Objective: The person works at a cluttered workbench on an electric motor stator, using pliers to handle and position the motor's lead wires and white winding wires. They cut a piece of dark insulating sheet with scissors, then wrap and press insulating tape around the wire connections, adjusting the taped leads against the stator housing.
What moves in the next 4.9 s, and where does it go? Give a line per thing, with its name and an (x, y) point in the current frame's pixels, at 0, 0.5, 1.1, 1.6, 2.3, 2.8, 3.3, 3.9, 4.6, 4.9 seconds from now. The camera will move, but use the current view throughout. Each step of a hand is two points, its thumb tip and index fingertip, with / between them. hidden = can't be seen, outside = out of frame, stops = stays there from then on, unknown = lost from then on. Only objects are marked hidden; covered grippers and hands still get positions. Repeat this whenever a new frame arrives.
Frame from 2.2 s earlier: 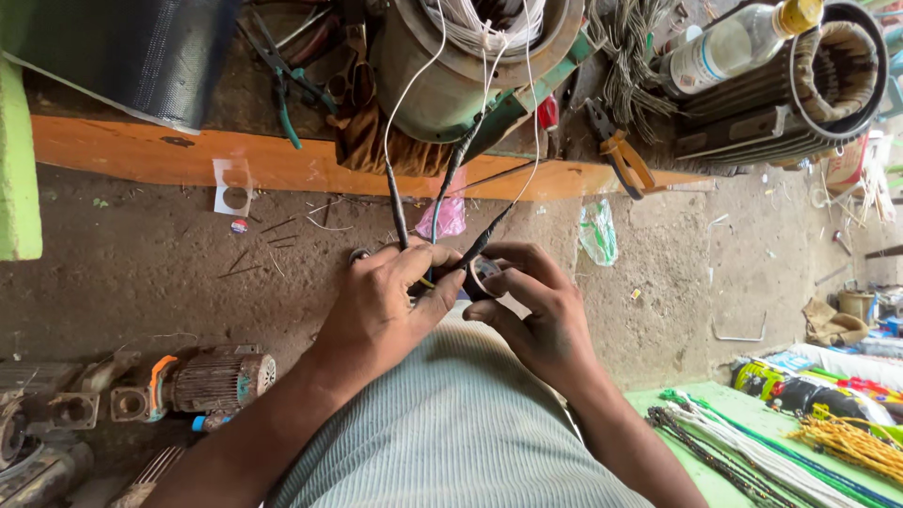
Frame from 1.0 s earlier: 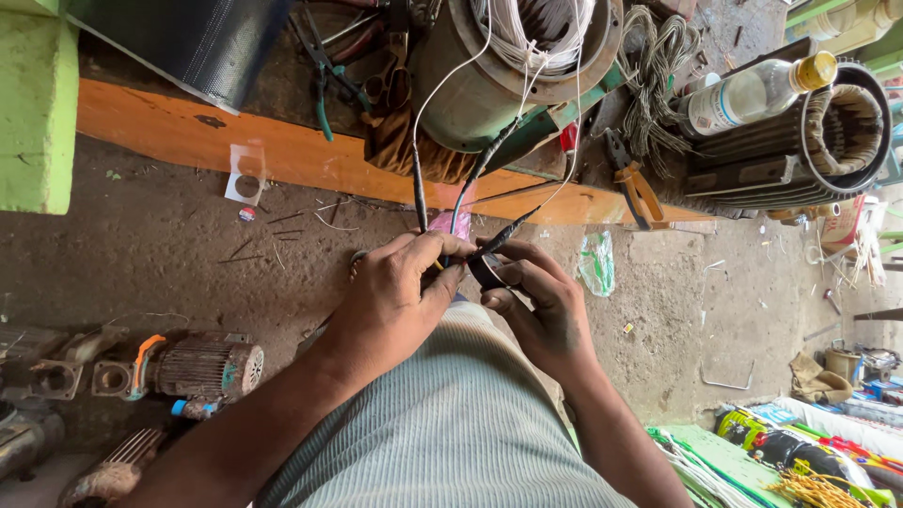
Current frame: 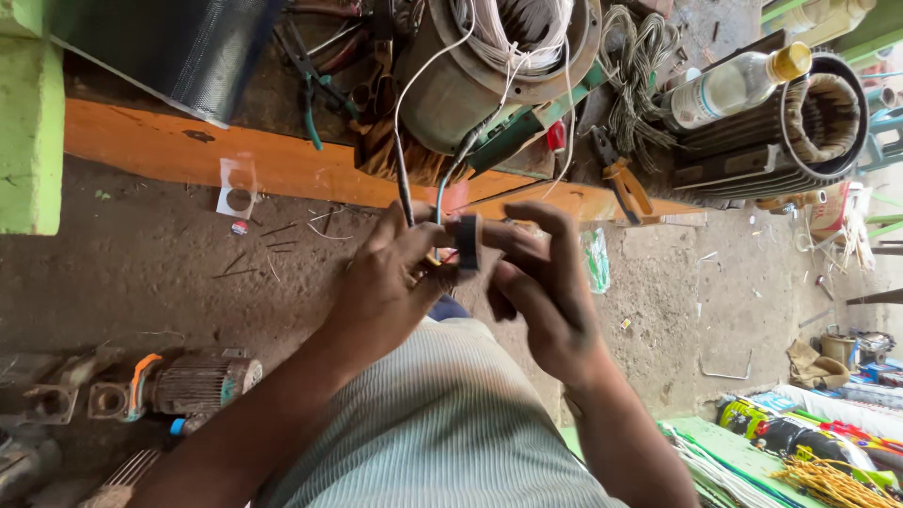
black electrical tape roll: (468, 243) (481, 253) (452, 212) (453, 189) (465, 188) (482, 187) (519, 229) (521, 227) (508, 184) (486, 187)
bunch of taped motor lead wires: (444, 195) (434, 191) (433, 185) (437, 165) (450, 159) (448, 167) (460, 169) (458, 167) (459, 162) (465, 159)
left hand: (464, 269)/(451, 240) (453, 251)/(448, 229) (457, 231)/(443, 228) (463, 220)/(458, 206) (476, 211)/(458, 223) (490, 224)/(480, 205) (492, 226)/(479, 214) (491, 222)/(483, 208) (489, 223)/(478, 208) (493, 203)/(471, 216)
right hand: (516, 279)/(520, 230) (498, 261)/(509, 256) (475, 259)/(488, 248) (515, 245)/(532, 243) (519, 221)/(531, 217) (556, 207)/(560, 184) (546, 219)/(562, 199) (545, 215)/(563, 194) (567, 200)/(569, 181) (505, 223)/(516, 208)

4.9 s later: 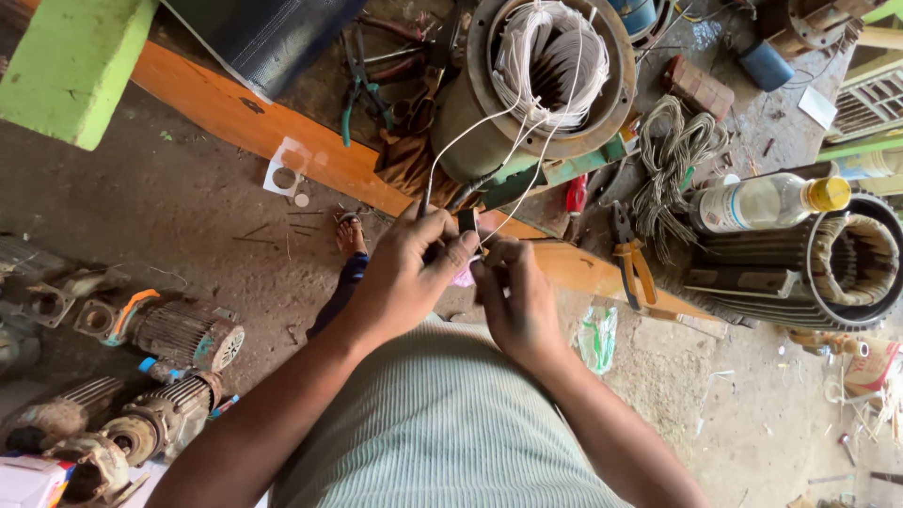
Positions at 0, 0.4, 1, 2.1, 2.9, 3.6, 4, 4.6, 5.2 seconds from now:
black electrical tape roll: (467, 226) (473, 222) (489, 259) (516, 253) (623, 186) (614, 173) stops
green motor stator with white windings: (539, 92) (539, 92) (539, 92) (539, 92) (539, 92) (531, 97) (542, 60) (548, 54) (549, 49)
bunch of taped motor lead wires: (460, 195) (456, 193) (470, 188) (466, 196) (464, 223) (484, 172) (484, 172) (396, 112) (402, 113)
left hand: (472, 243)/(449, 250) (468, 256)/(454, 252) (491, 242)/(471, 233) (463, 240)/(467, 228) (459, 278)/(446, 248) (467, 45)/(471, 28) outside (392, 189)/(368, 155) (367, 159)/(362, 163)
right hand: (483, 267)/(496, 255) (520, 243)/(525, 224) (485, 265)/(483, 237) (565, 257)/(537, 231) (616, 172)/(629, 168) (620, 138)/(588, 139) (580, 126)/(598, 126) (593, 96)/(593, 71) (538, 123)/(547, 80)

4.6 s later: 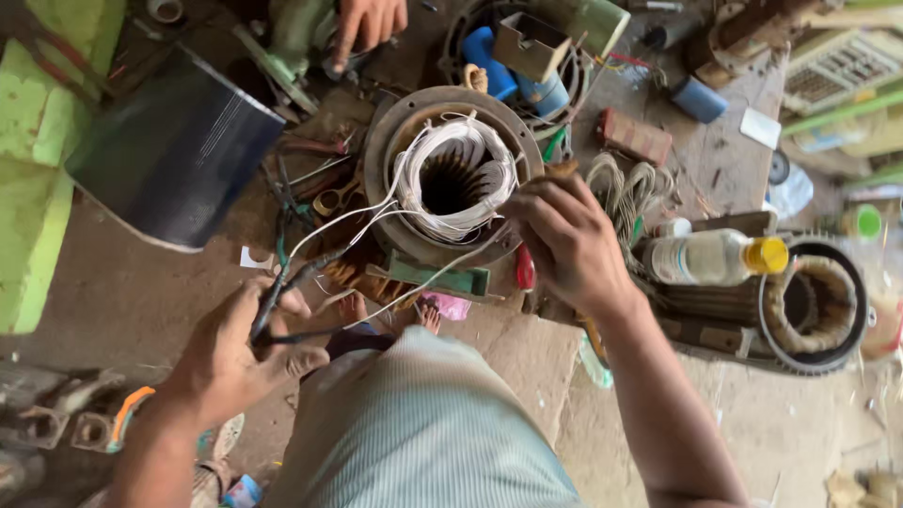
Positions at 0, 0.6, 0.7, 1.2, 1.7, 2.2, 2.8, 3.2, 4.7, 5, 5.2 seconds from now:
black electrical tape roll: (561, 241) (561, 241) (561, 241) (561, 241) (561, 241) (561, 241) (561, 241) (561, 241) (330, 410) (336, 403) (312, 371)
bunch of taped motor lead wires: (303, 282) (300, 301) (293, 292) (272, 315) (275, 346) (285, 320) (296, 334) (292, 331) (300, 348) (281, 351) (277, 347)
left hand: (319, 345)/(290, 313) (281, 337)/(279, 336) (272, 336)/(259, 331) (245, 350)/(240, 349) (257, 364)/(256, 377) (252, 383)/(245, 376) (274, 371)/(252, 392) (265, 403)/(270, 389) (280, 425)/(266, 408) (250, 425)/(227, 415) (235, 407)/(212, 360)
right hand: (502, 224)/(496, 204) (450, 263)/(448, 225) (439, 255)/(446, 230) (330, 298)/(290, 271) (333, 329)/(295, 323) (338, 275)/(323, 257) (334, 295)/(330, 260) (514, 280)/(519, 281) (318, 449)/(329, 433) (328, 432)/(346, 422) (303, 401)/(318, 386)

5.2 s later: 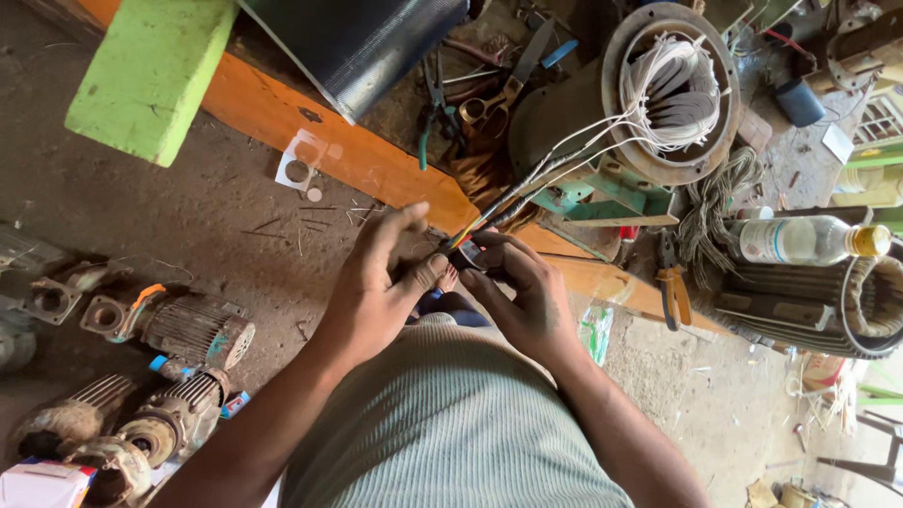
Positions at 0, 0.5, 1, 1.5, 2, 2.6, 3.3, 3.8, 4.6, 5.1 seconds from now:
black electrical tape roll: (468, 257) (442, 227) (475, 272) (450, 226) (454, 212) (453, 209) (446, 223) (477, 243) (487, 243) (457, 189)
bunch of taped motor lead wires: (497, 210) (519, 197) (507, 214) (511, 217) (503, 219) (486, 220) (513, 209) (517, 208) (523, 198) (513, 195)
left hand: (436, 262)/(419, 215) (442, 267)/(439, 249) (441, 261)/(429, 231) (461, 251)/(453, 261) (477, 235)/(455, 264) (456, 236)/(452, 205) (468, 247)/(441, 245) (449, 241)/(448, 223) (458, 228)/(453, 215) (471, 209)/(452, 230)
right hand: (471, 278)/(481, 269) (443, 256)/(459, 227) (509, 272)/(527, 213) (481, 267)/(492, 254) (520, 214)/(521, 183) (498, 227)/(485, 209) (476, 220)/(491, 209) (480, 260)/(502, 255) (497, 248)/(516, 242) (477, 241)/(493, 234)

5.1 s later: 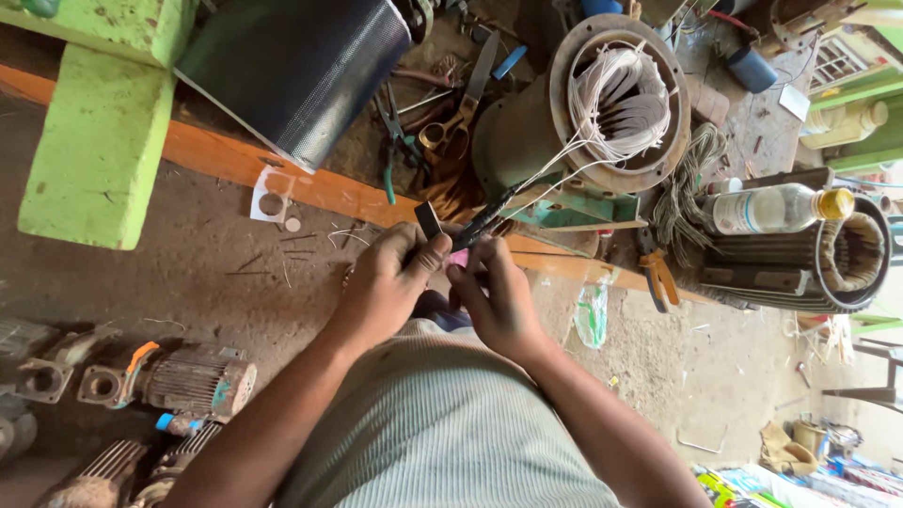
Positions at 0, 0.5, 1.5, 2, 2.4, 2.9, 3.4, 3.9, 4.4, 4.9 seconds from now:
black electrical tape roll: (429, 222) (435, 208) (447, 211) (462, 233) (429, 180) (487, 245) (464, 184) (476, 192) (523, 220) (504, 217)
bunch of taped motor lead wires: (485, 220) (487, 209) (478, 209) (487, 210) (480, 194) (515, 207) (497, 204) (516, 197) (526, 189) (510, 194)
left hand: (446, 243)/(430, 265) (447, 253)/(437, 238) (441, 222)/(440, 200) (449, 238)/(435, 214) (449, 185)/(421, 222) (467, 232)/(459, 196) (470, 184)/(480, 220) (484, 219)/(461, 222) (484, 218)/(480, 198) (488, 200)/(465, 219)
right hand: (457, 269)/(471, 260) (465, 234)/(461, 207) (474, 229)/(460, 196) (481, 226)/(465, 194) (500, 233)/(517, 230) (505, 232)/(521, 216) (480, 234)/(497, 226) (519, 212)/(535, 206) (548, 207)/(567, 194) (512, 223)/(530, 216)

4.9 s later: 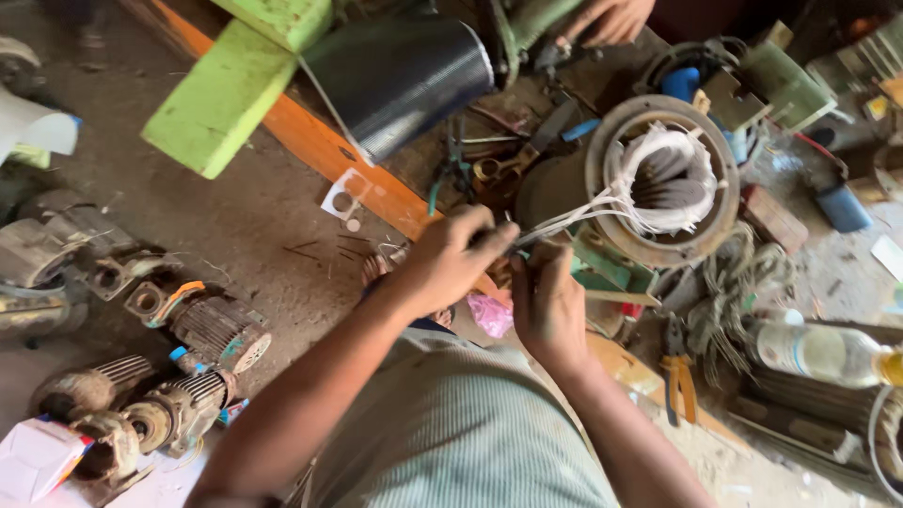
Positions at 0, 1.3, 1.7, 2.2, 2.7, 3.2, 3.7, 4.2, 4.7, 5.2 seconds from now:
black electrical tape roll: (516, 255) (509, 187) (502, 200) (509, 218) (512, 253) (531, 206) (549, 261) (542, 218) (546, 211) (539, 189)
bunch of taped motor lead wires: (529, 237) (522, 216) (527, 222) (528, 236) (536, 230) (543, 234) (540, 232) (554, 232) (572, 206) (553, 212)
left hand: (506, 235)/(481, 247) (499, 216)/(486, 212) (511, 226)/(491, 228) (504, 255)/(496, 231) (502, 242)/(511, 217) (522, 241)/(505, 243) (515, 247)/(516, 228) (537, 223)/(513, 224) (535, 236)/(517, 217) (542, 205)/(504, 219)
right hand: (523, 264)/(541, 262) (642, 274)/(663, 278) (520, 252)/(537, 254) (536, 247)/(535, 226) (513, 273)/(526, 263) (544, 243)/(558, 208) (579, 250)/(603, 255) (541, 260)/(558, 258) (567, 225)/(576, 215) (570, 231)/(563, 199)

